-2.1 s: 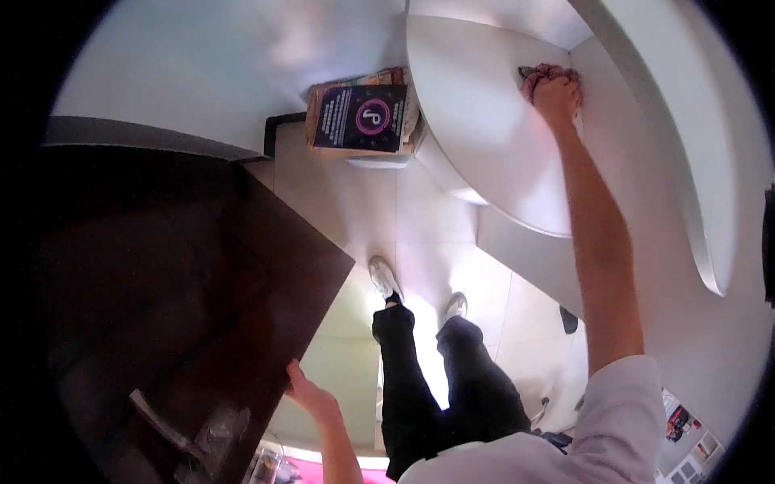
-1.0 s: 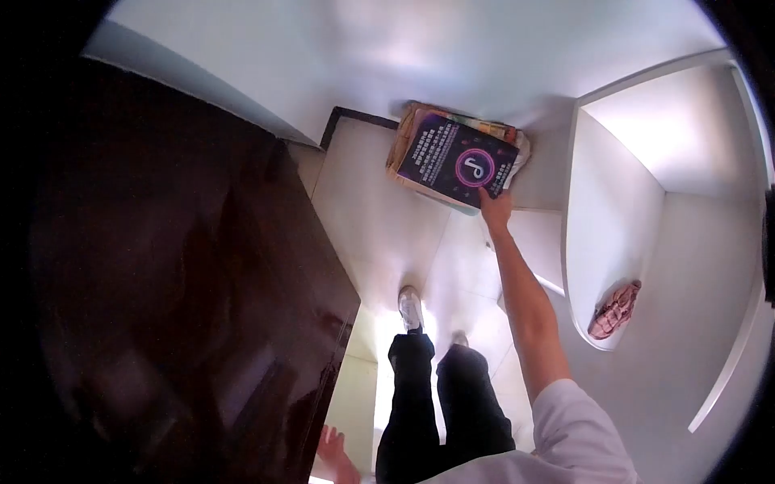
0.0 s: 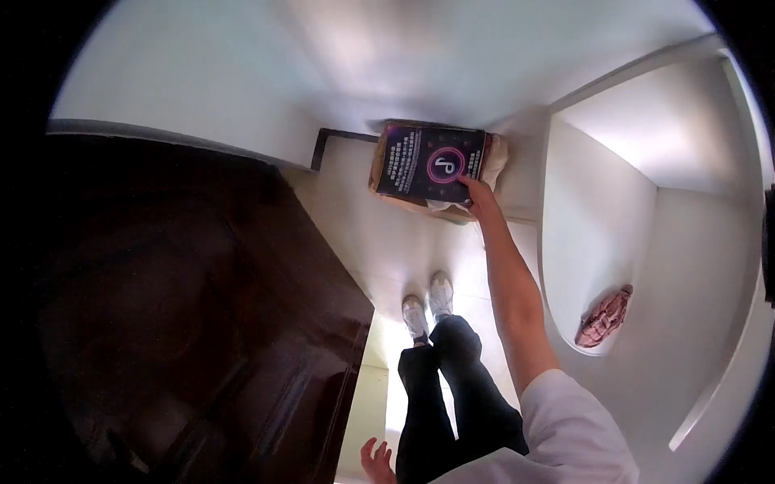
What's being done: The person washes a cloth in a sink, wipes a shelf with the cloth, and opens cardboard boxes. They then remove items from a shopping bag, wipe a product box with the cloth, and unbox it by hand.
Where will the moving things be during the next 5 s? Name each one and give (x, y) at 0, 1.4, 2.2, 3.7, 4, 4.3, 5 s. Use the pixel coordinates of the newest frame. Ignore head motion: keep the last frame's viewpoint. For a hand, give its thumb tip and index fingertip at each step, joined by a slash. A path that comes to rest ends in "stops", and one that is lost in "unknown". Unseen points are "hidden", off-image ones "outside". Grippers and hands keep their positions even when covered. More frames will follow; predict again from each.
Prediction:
stack of books with dark purple cover: (432, 165) (612, 215) (625, 208) stops
cream fabric bag: (495, 159) (495, 159) (474, 166) (496, 394) (506, 427) (521, 448) (461, 458)
brown cardboard box: (379, 169) (379, 169) (379, 169) (428, 320) (431, 369) (430, 427) (446, 473)
left hand: (384, 452)/(371, 439) (623, 252)/(610, 256) (405, 238)/(406, 238) (437, 342)/(439, 330) (451, 396)/(449, 387) (465, 442)/(458, 433) outside
right hand: (457, 174)/(456, 171) (648, 256)/(643, 251) (462, 165)/(491, 179) (505, 414)/(512, 381) (515, 440)/(528, 412) (548, 470)/(539, 443) (469, 469)/(459, 462)

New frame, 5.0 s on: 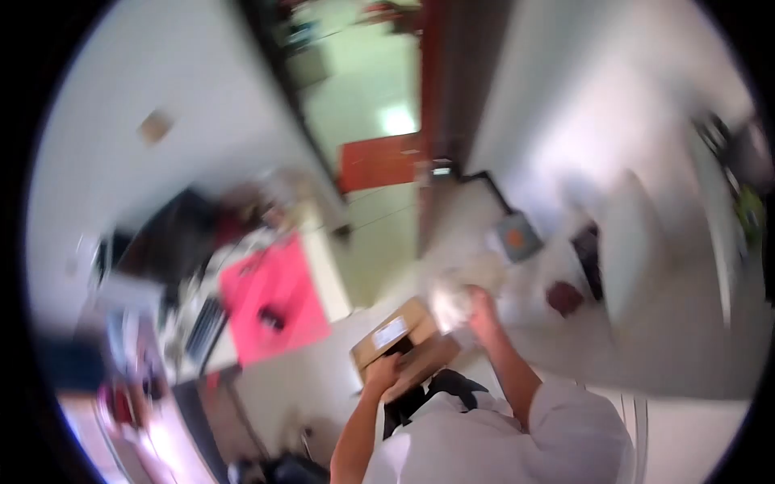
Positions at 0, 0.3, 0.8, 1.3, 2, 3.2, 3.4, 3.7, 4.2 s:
cream fabric bag: (460, 296) (488, 234) (647, 254) (648, 256) (648, 256) hidden hidden hidden hidden
brown cardboard box: (403, 347) (384, 360) (410, 336) (442, 304) (450, 321) (419, 465) outside outside outside
left hand: (398, 367)/(400, 357) (382, 369)/(384, 360) (407, 348)/(408, 343) (454, 324)/(458, 318) (443, 364)/(444, 346) (466, 464)/(478, 460) outside outside outside
right hand: (472, 288)/(467, 285) (514, 250)/(523, 236) (650, 249)/(646, 262) (461, 291)/(469, 263) (466, 294)/(470, 279) outside outside outside outside

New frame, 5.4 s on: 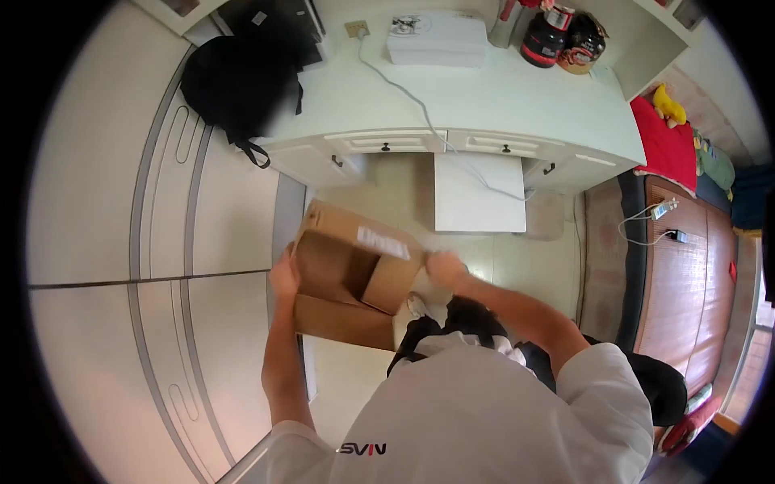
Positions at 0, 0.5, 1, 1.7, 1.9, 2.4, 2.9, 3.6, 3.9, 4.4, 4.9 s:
brown cardboard box: (355, 275) (337, 314) (341, 301) (324, 314) (338, 298) (343, 276) (339, 269) (341, 280) (366, 279) (344, 288) (382, 337)
left hand: (293, 260)/(290, 245) (323, 298)/(306, 282) (373, 323)/(370, 312) (372, 331)/(362, 327) (388, 336)/(383, 337) (359, 341)/(337, 337) (362, 325)/(354, 318) (325, 327)/(340, 324) (344, 337)/(355, 341) (333, 337)/(329, 330) (313, 352)/(311, 343)
right hand: (433, 271)/(432, 253) (396, 310)/(408, 319) (394, 316)/(401, 317) (393, 309)/(402, 312) (404, 310)/(409, 311) (395, 298)/(396, 311) (364, 333)/(367, 326) (371, 329)/(368, 326) (379, 341)/(372, 332) (405, 361)/(408, 364) (390, 308)/(374, 294)

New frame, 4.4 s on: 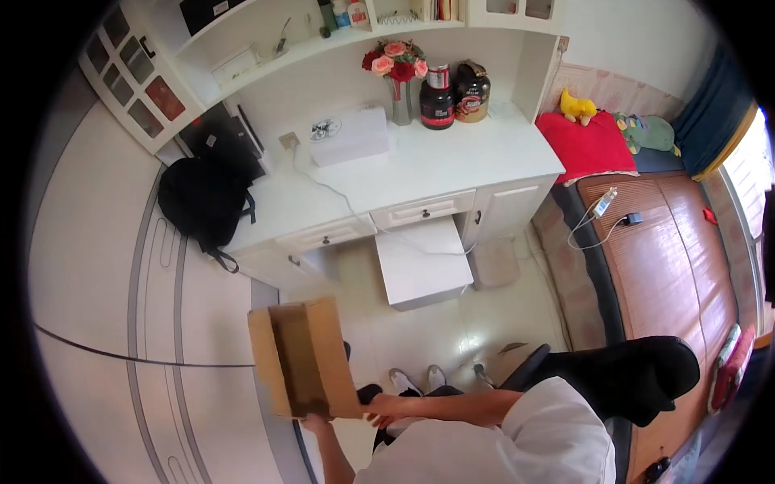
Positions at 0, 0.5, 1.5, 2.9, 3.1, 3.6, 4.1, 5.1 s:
brown cardboard box: (303, 359) (337, 393) (323, 440) (307, 319) (313, 315) (311, 348) (314, 372) (304, 317)
left hand: (306, 407)/(303, 403) (284, 415)/(283, 410) (273, 451)/(266, 442) (290, 362)/(293, 363) (291, 361)/(285, 361) (301, 398)/(294, 397) (312, 416)/(308, 411) (312, 339)/(314, 341)
right hand: (359, 410)/(366, 416) (332, 363)/(314, 351) (323, 405)/(309, 392) (386, 214)/(386, 214) (293, 233)/(295, 237) (320, 331)/(310, 321) (335, 371)/(333, 361) (453, 263)/(472, 261)

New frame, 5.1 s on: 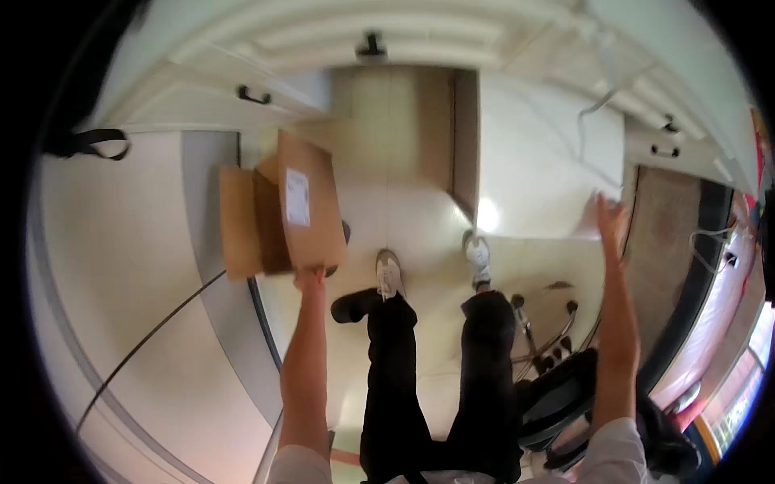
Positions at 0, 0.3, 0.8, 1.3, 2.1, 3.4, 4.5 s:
brown cardboard box: (285, 212) (296, 183) stops
small white cabinet: (547, 160) (549, 156) (529, 157) (499, 220) (518, 283) (542, 283) (530, 314)
yellow-lined shopping bag: hidden hidden hidden hidden hidden (497, 86) (344, 285)
left hand: (301, 257)/(304, 257) (310, 222)/(314, 222) (470, 185)/(452, 174) (436, 288)/(429, 274) (477, 365)/(471, 355) (446, 88)/(440, 88) (328, 377)/(319, 357)
right hand: (599, 196)/(617, 201) (611, 192)/(618, 209) (586, 217)/(588, 233) (560, 296)/(559, 307) (591, 328)/(584, 330) (559, 275)/(579, 271) (378, 311)/(383, 302)

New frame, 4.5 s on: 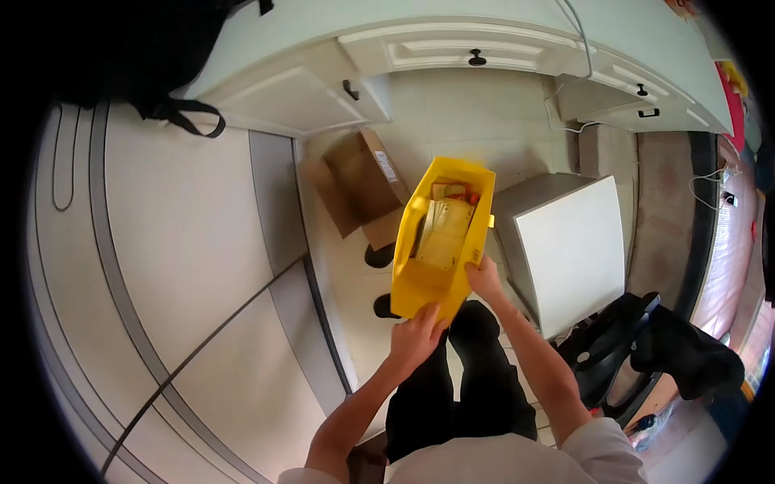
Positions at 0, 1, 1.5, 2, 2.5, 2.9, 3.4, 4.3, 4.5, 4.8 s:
yellow-lined shopping bag: (442, 240) (493, 462) outside outside outside outside outside (376, 466) (319, 400) (283, 349)
flat white product box: (444, 232) hidden hidden hidden outside outside outside outside (456, 464) (639, 303)
left hand: (439, 320)/(431, 301) outside/(398, 476) outside outside outside outside outside (307, 476)/(298, 460) (263, 430)/(261, 415) (234, 390)/(229, 378)
right hand: (469, 259)/(469, 254) (466, 412)/(449, 392) (445, 445)/(438, 437) (371, 456)/(352, 441) outside outside outside outside/(551, 465) (576, 464)/(540, 434) (674, 354)/(649, 327)

